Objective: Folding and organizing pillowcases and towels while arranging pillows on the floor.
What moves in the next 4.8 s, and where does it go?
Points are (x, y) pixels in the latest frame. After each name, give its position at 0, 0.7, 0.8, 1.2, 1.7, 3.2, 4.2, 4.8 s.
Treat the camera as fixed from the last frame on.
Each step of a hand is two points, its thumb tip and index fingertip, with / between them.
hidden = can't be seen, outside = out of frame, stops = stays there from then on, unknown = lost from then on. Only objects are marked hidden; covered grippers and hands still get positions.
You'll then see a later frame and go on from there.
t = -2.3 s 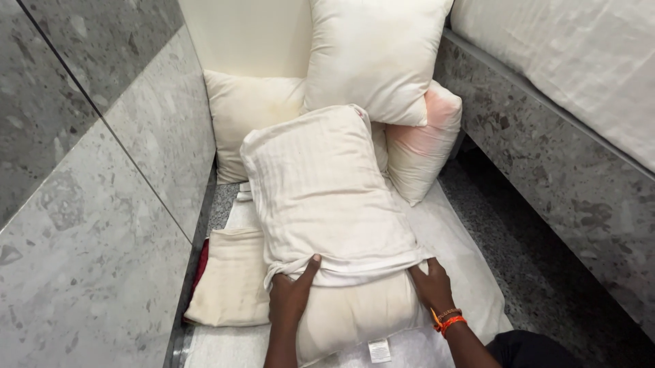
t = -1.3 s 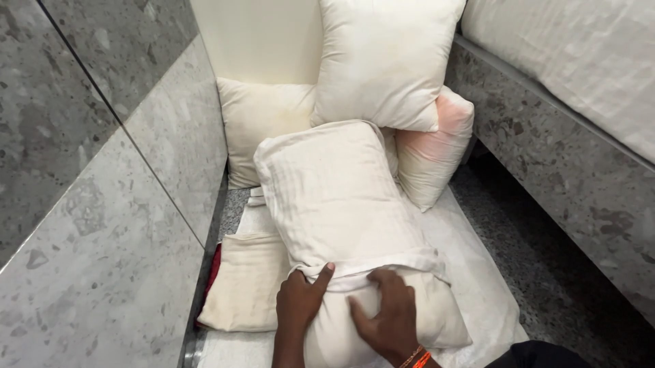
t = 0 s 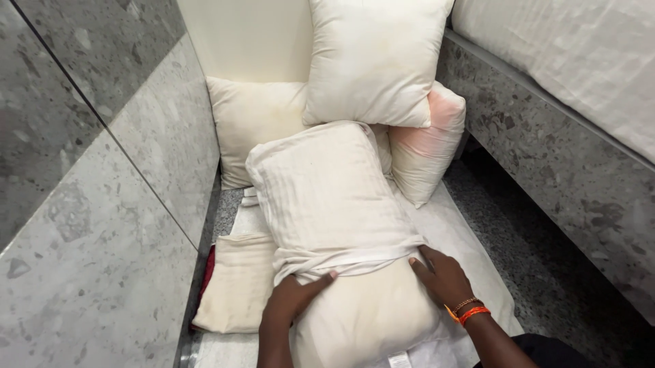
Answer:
white striped pillowcase: (330, 204) (334, 187) (331, 186) (326, 201) (322, 199) (332, 199) (337, 201) (331, 199)
long cream pillow: (363, 307) (367, 291) (358, 293) (358, 309) (356, 302) (356, 297) (351, 298) (343, 299)
left hand: (331, 273)/(300, 278) (322, 245)/(313, 254) (310, 242)/(303, 252) (290, 263)/(273, 259) (290, 264)/(270, 262) (301, 253)/(287, 269) (314, 254)/(303, 245) (298, 260)/(284, 251)
right hand: (411, 260)/(420, 253) (414, 262)/(434, 256) (410, 271)/(424, 268) (393, 267)/(410, 259) (404, 253)/(408, 257) (411, 255)/(414, 260) (388, 262)/(422, 245) (364, 265)/(406, 244)

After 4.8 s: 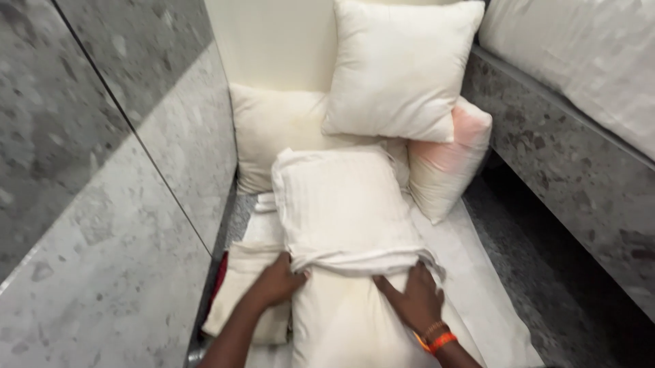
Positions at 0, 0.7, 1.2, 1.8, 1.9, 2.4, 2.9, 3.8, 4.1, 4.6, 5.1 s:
white striped pillowcase: (346, 212) (340, 222) (336, 223) (338, 220) (337, 220) (338, 223) (338, 224) (338, 222) (341, 222) (347, 214) (339, 209)
long cream pillow: (353, 315) (388, 330) (392, 329) (394, 328) (395, 328) (396, 330) (395, 333) (395, 331) (400, 325) (375, 315) (354, 311)
left hand: (309, 272)/(295, 261) (293, 300)/(286, 273) (281, 273)/(278, 263) (307, 273)/(304, 265) (316, 279)/(309, 268) (231, 239)/(226, 233) (312, 282)/(309, 270) (296, 264)/(290, 249) (319, 291)/(313, 259) (321, 270)/(306, 298) (297, 253)/(269, 256)
right hand: (376, 281)/(420, 263) (312, 318)/(322, 326) (325, 325)/(337, 334) (325, 325)/(336, 332) (325, 324)/(335, 330) (326, 325)/(336, 332) (325, 326)/(336, 333) (325, 324)/(335, 330) (338, 318)/(348, 320) (432, 275)/(434, 270) (412, 274)/(411, 271)

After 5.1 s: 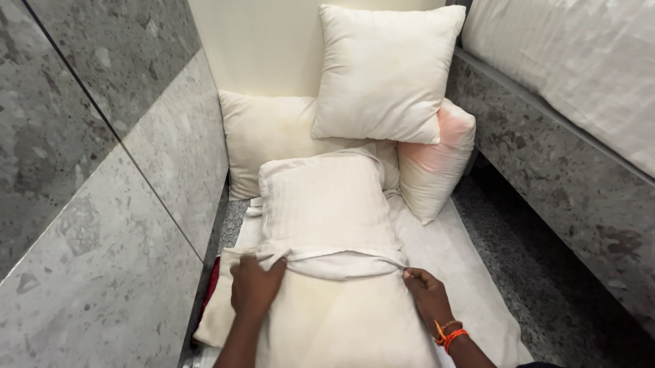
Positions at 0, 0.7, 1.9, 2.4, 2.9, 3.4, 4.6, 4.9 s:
long cream pillow: (346, 317) (350, 316) (343, 307) (343, 307) (340, 309) (340, 308) (352, 303) (346, 305)
left hand: (286, 261)/(259, 265) (314, 269)/(294, 253) (305, 274)/(285, 259) (274, 283)/(257, 276) (274, 280)/(272, 267) (268, 283)/(269, 271) (277, 281)/(278, 261) (283, 271)/(278, 249)
right hand: (404, 277)/(403, 274) (399, 267)/(402, 252) (383, 268)/(389, 257) (403, 262)/(403, 276) (396, 267)/(398, 260) (392, 267)/(394, 267) (404, 260)/(398, 263) (398, 265)/(398, 265)

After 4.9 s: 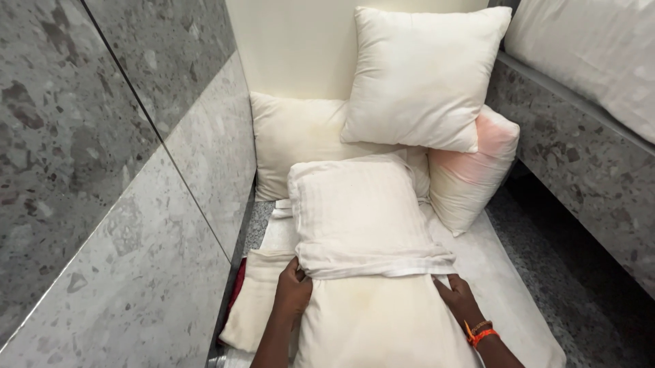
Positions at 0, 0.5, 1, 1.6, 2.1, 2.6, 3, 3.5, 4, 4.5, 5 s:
white striped pillowcase: (361, 218) (361, 219) (360, 215) (368, 195) (357, 181) (355, 212) (362, 237) (358, 240) (350, 229) (353, 228) (360, 224)
long cream pillow: (377, 317) (376, 318) (374, 316) (398, 329) (399, 293) (397, 308) (387, 332) (386, 333) (382, 321) (375, 320) (384, 318)
left hand: (314, 276)/(310, 253) (308, 280)/(295, 251) (305, 268)/(307, 260) (350, 246)/(356, 235) (331, 234)/(340, 237) (300, 246)/(312, 254) (332, 270)/(323, 261) (342, 291)/(306, 266) (345, 298)/(341, 288) (302, 299)/(299, 293) (327, 281)/(321, 271)
right hand: (433, 279)/(432, 279) (427, 282)/(442, 265) (423, 277)/(432, 260) (342, 277)/(388, 201) (375, 219)/(386, 200) (435, 242)/(437, 241) (449, 279)/(454, 268) (442, 275)/(443, 265) (426, 285)/(435, 267) (432, 284)/(440, 302) (445, 277)/(455, 275)

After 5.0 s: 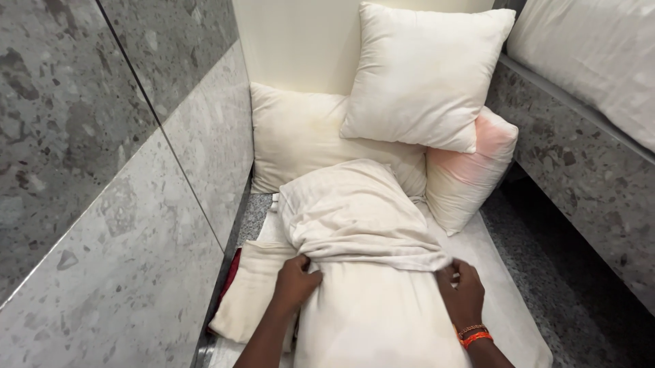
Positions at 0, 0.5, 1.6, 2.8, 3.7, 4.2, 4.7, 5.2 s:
white striped pillowcase: (356, 217) (356, 214) (353, 216) (348, 204) (357, 209) (357, 206) (354, 204) (358, 200)
long cream pillow: (377, 309) (366, 306) (367, 311) (364, 298) (365, 294) (371, 288) (368, 289) (364, 286)
left hand: (322, 271)/(316, 261) (324, 256)/(318, 273) (320, 254)/(313, 261) (317, 243)/(294, 240) (324, 253)/(300, 238) (329, 249)/(304, 234) (335, 250)/(303, 242) (333, 247)/(309, 238)
right hand: (438, 271)/(447, 271) (390, 271)/(407, 264) (368, 277)/(373, 278) (407, 251)/(412, 242) (405, 261)/(420, 247) (413, 251)/(428, 238) (401, 250)/(420, 222) (392, 247)/(403, 235)

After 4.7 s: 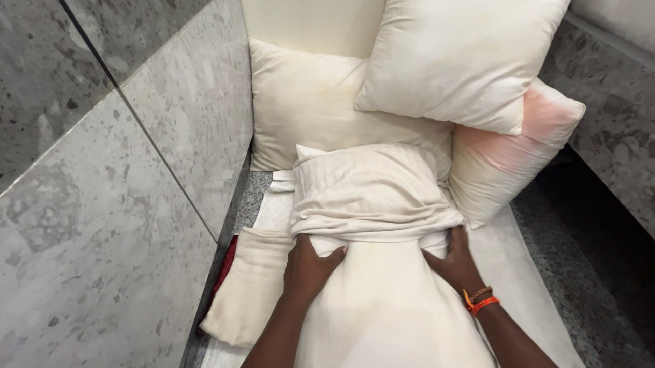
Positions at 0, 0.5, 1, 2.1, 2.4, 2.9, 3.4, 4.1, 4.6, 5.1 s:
white striped pillowcase: (370, 194) (377, 192) (373, 188) (419, 124) (360, 152) (337, 176) (403, 178) (398, 188) (380, 195) (379, 188)
long cream pillow: (384, 294) (380, 294) (380, 288) (493, 260) (366, 270) (343, 275) (406, 299) (393, 294) (389, 294) (396, 281)
left hand: (347, 250)/(310, 237) (346, 248)/(317, 235) (337, 240)/(305, 227) (395, 228)/(398, 241) (389, 220)/(393, 233) (347, 213)/(355, 225) (316, 229)/(324, 238) (334, 248)/(330, 236) (315, 246)/(309, 250) (315, 228)/(304, 246)
right hand: (423, 249)/(447, 217) (415, 250)/(429, 234) (423, 248)/(448, 237) (431, 197)/(424, 159) (407, 268)/(405, 225) (406, 264)/(395, 269) (455, 248)/(479, 231) (452, 263)/(465, 241) (455, 256)/(473, 249) (464, 230)/(466, 229)

